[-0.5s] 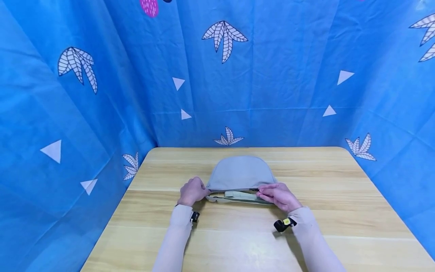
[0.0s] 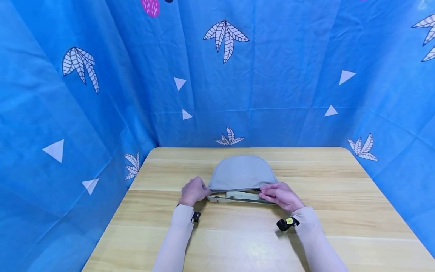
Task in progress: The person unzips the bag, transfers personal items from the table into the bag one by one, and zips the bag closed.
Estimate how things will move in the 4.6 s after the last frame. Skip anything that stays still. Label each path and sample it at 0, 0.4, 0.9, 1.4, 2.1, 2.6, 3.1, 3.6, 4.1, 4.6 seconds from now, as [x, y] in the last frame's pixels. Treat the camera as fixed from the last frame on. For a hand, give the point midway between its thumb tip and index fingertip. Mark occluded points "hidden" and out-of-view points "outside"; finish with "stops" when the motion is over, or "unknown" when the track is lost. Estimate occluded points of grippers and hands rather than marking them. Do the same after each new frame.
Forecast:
right hand: [259, 193] [257, 196] [257, 195] [258, 195] [262, 196] [265, 195] [266, 195] [267, 195] [267, 194] [272, 194]

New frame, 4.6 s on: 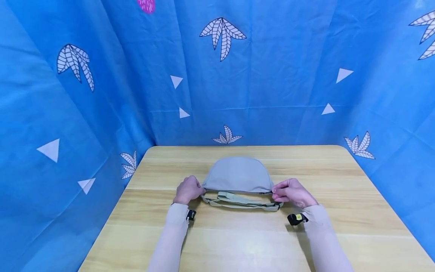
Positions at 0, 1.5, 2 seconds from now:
right hand: [269, 193] [285, 193] [288, 192]

